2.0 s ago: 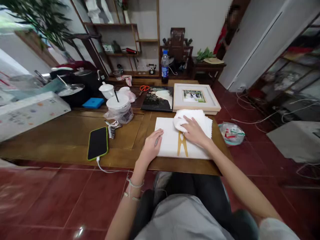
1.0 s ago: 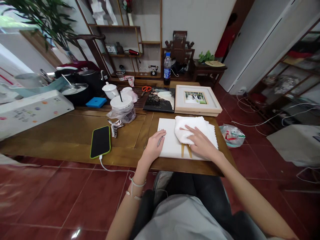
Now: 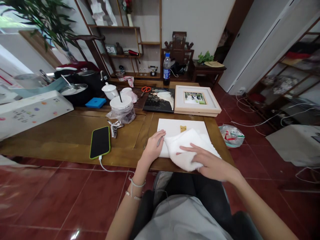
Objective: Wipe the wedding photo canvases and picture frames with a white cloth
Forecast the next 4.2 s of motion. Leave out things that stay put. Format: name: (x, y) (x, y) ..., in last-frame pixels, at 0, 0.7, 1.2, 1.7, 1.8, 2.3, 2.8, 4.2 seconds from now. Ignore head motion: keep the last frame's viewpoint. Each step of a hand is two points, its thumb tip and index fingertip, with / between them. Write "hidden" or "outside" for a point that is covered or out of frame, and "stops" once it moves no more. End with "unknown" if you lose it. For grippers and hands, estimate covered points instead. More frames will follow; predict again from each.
white cloth: (189, 148) (186, 133) (187, 151) (190, 129) (183, 127) (191, 125) (213, 144) (204, 136)
right hand: (205, 167)/(188, 168) (177, 148)/(170, 144) (200, 170)/(184, 173) (181, 133)/(176, 131) (177, 134)/(169, 130) (195, 135)/(185, 131) (225, 155)/(215, 154) (211, 152)/(201, 148)

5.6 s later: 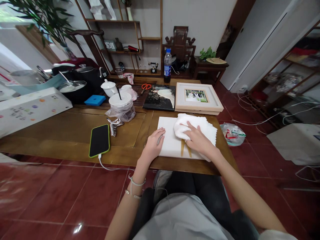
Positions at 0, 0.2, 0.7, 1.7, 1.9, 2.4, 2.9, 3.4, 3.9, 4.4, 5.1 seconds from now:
white cloth: (194, 129) (191, 124) (193, 153) (184, 146) (188, 149) (183, 124) (197, 121) (213, 143) (232, 136) (202, 125) (205, 134)
right hand: (190, 141)/(179, 134) (183, 133)/(175, 128) (196, 178)/(185, 179) (179, 169)/(172, 169) (196, 171)/(182, 173) (179, 134)/(171, 130) (199, 132)/(189, 126) (220, 164)/(204, 158) (243, 149)/(237, 151) (203, 141)/(194, 136) (207, 151)/(201, 151)

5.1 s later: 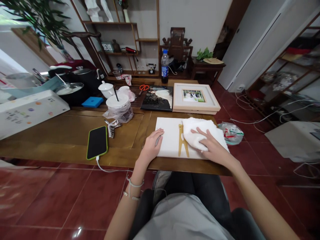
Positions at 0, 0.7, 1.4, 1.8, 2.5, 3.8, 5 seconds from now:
white cloth: (202, 133) (205, 144) (198, 134) (193, 132) (195, 140) (193, 137) (203, 150)
right hand: (204, 150)/(198, 150) (210, 164)/(200, 162) (194, 138)/(188, 138) (191, 147)/(183, 145) (196, 147)/(188, 145) (192, 145)/(184, 140) (204, 151)/(202, 154)

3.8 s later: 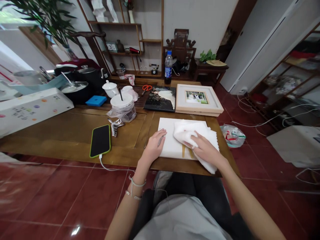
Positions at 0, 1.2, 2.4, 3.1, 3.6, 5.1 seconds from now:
white cloth: (196, 138) (206, 152) (210, 133) (217, 124) (207, 139) (200, 150)
right hand: (194, 146)/(187, 141) (207, 153)/(205, 155) (216, 146)/(206, 142) (220, 142)/(213, 144) (215, 157)/(202, 154) (205, 173)/(188, 170)

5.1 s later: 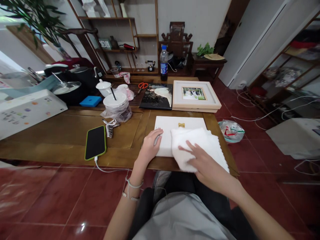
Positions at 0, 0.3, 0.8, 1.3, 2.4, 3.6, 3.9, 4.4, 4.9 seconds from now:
white cloth: (197, 147) (194, 148) (191, 121) (192, 144) (186, 135) (177, 144) (188, 153) (175, 104) (194, 118)
left hand: (161, 136)/(165, 133) (161, 137)/(165, 133) (161, 136)/(165, 132) (161, 137)/(165, 133) (161, 136)/(165, 132) (157, 134)/(162, 126) (162, 137)/(165, 133) stops
right hand: (202, 171)/(185, 168) (207, 171)/(190, 169) (185, 126)/(178, 124) (194, 166)/(178, 163) (187, 155)/(174, 154) (177, 165)/(165, 167) (209, 169)/(193, 169) (181, 123)/(173, 124) (200, 127)/(191, 125)

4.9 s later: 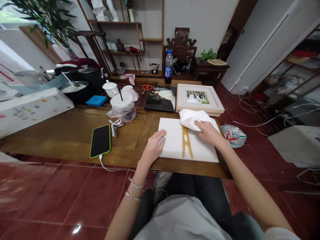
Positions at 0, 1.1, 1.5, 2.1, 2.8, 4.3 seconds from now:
white cloth: (197, 121) (208, 131) (201, 130) (208, 160) (199, 128) (195, 118)
right hand: (202, 130)/(194, 127) (214, 139)/(206, 137) (206, 146)/(194, 143) (229, 186)/(210, 183) (196, 140)/(188, 133) (196, 135)/(189, 138)

